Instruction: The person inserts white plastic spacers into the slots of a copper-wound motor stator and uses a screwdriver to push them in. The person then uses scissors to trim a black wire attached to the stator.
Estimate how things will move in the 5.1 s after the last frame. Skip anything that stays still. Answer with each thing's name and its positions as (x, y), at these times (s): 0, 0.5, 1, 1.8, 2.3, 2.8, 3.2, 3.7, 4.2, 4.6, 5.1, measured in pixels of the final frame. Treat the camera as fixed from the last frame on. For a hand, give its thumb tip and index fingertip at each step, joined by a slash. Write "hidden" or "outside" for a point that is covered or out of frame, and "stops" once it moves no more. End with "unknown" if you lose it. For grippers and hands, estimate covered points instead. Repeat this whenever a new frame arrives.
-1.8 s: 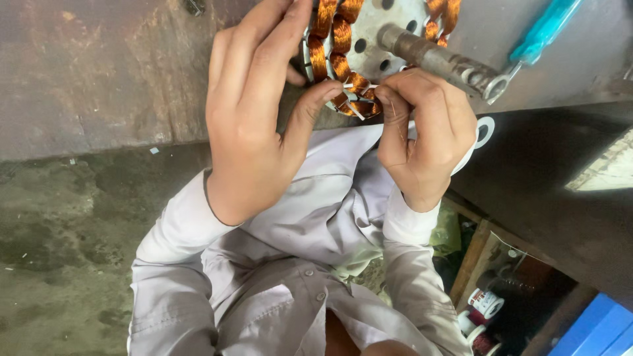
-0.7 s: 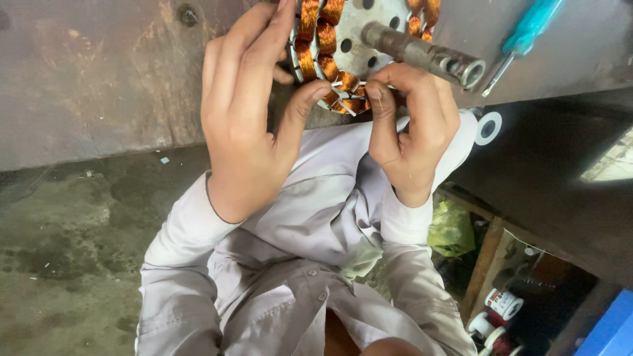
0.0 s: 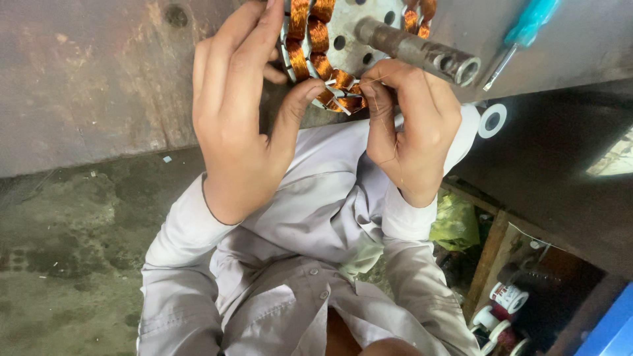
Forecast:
copper-wound motor stator with shaft: (358, 38) (364, 27) (350, 27) (340, 16) (352, 25) (355, 28) (353, 20) (354, 19) (355, 18) (356, 14) outside
teal-handled screwdriver: (524, 28) (524, 28) (530, 13) (547, 174) (482, 126) (467, 136) (471, 141) (471, 137) (462, 131) (474, 94) (476, 112)
white plastic spacer: hidden (385, 81) (400, 63) stops
left hand: (308, 97)/(274, 22) (311, 87)/(279, 11) (310, 72)/(262, 9) (313, 82)/outside (324, 97)/outside (342, 92)/outside (329, 92)/outside (329, 91)/outside (333, 90)/outside (330, 87)/outside (328, 65)/outside
right hand: (371, 79)/(377, 80) (369, 86)/(380, 69) (517, 2)/outside (473, 149)/(530, 108) (412, 103)/(466, 88) (419, 85)/(439, 106) (426, 90)/(441, 102) (426, 87)/(438, 97) (401, 72)/(424, 103) (423, 50)/(440, 56) (419, 58)/(437, 75)

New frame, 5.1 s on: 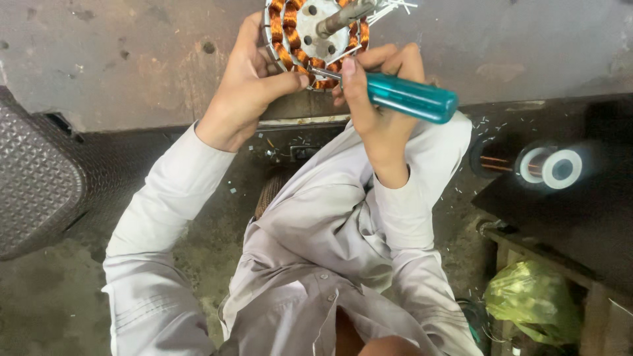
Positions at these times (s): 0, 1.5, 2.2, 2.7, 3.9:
copper-wound motor stator with shaft: (318, 36) (323, 42) (315, 38) (310, 35) (307, 12)
teal-handled screwdriver: (388, 91) (366, 124) (502, 76) (479, 22) outside
left hand: (303, 81)/(287, 17) (310, 90)/(272, 13) (302, 87)/(274, 14) (298, 84)/(276, 16) (307, 58)/(307, 49)
right hand: (352, 63)/(379, 78) (337, 89)/(349, 103) (476, 55)/(501, 53) (472, 7)/outside (418, 8)/outside

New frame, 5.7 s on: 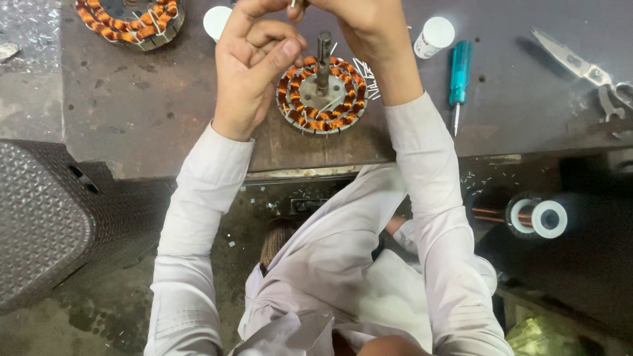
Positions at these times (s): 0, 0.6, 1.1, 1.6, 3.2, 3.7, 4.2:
white plastic spacer: (294, 4) (307, 3) outside outside hidden hidden hidden
left hand: (292, 45)/(280, 4) (299, 47)/outside (307, 32)/outside (310, 30)/outside (283, 57)/(265, 19) (224, 77)/(229, 78) (223, 69)/(227, 75)

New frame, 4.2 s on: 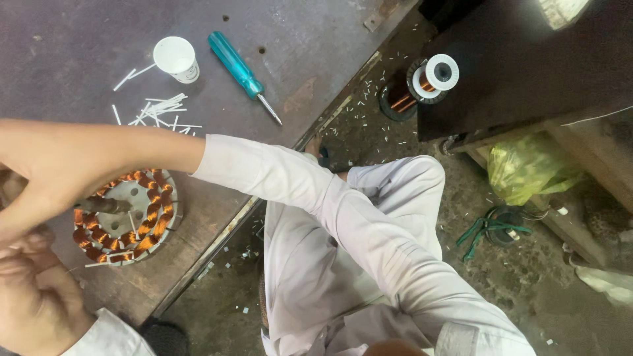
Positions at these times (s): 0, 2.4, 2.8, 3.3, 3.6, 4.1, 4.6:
left hand: (25, 256)/(36, 256) (77, 214)/(82, 205) (84, 198)/(76, 184) (100, 233)/(95, 220) (98, 232)/(95, 220) (94, 242)/(80, 228) (97, 243)/(76, 229)
right hand: outside (63, 148)/(48, 131) (69, 119)/(71, 103) (58, 141)/(20, 112) unknown

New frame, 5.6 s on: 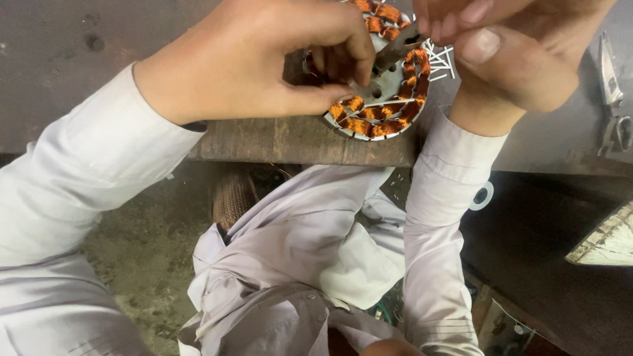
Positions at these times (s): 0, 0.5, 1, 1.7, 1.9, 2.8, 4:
white plastic spacer: hidden hidden (347, 85) (344, 83) (346, 80) (341, 100) (353, 100)
left hand: (339, 95)/(356, 74) (337, 102)/(357, 87) (340, 100)/(371, 83) (336, 105)/(372, 79) (335, 105)/(370, 79) (329, 109)/(352, 91) (336, 110)/(352, 94)
right hand: (471, 39)/(472, 16) (466, 41)/(472, 21) (470, 44)/(471, 25) (467, 44)/(478, 17) (467, 46)/(470, 27) (441, 60)/(455, 41) (426, 45)/(438, 38)

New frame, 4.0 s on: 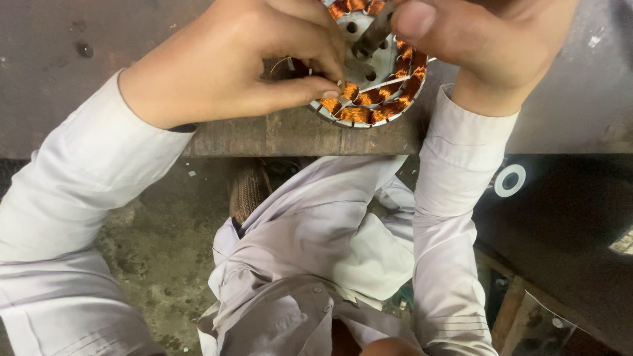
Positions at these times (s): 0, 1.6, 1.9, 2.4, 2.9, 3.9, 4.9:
copper-wound motor stator with shaft: (360, 59) (360, 59) (360, 59) (360, 59) (360, 59) (356, 69) (353, 34)
teal-handled screwdriver: hidden (528, 70) (528, 70) (528, 70) (528, 70) (528, 70) (567, 39)
left hand: (322, 96)/(337, 76) (331, 96)/(337, 78) (331, 76)/(327, 62) (298, 15)/(307, 7) (321, 97)/(336, 82) (327, 117)/(338, 95) (343, 87)/(350, 64)

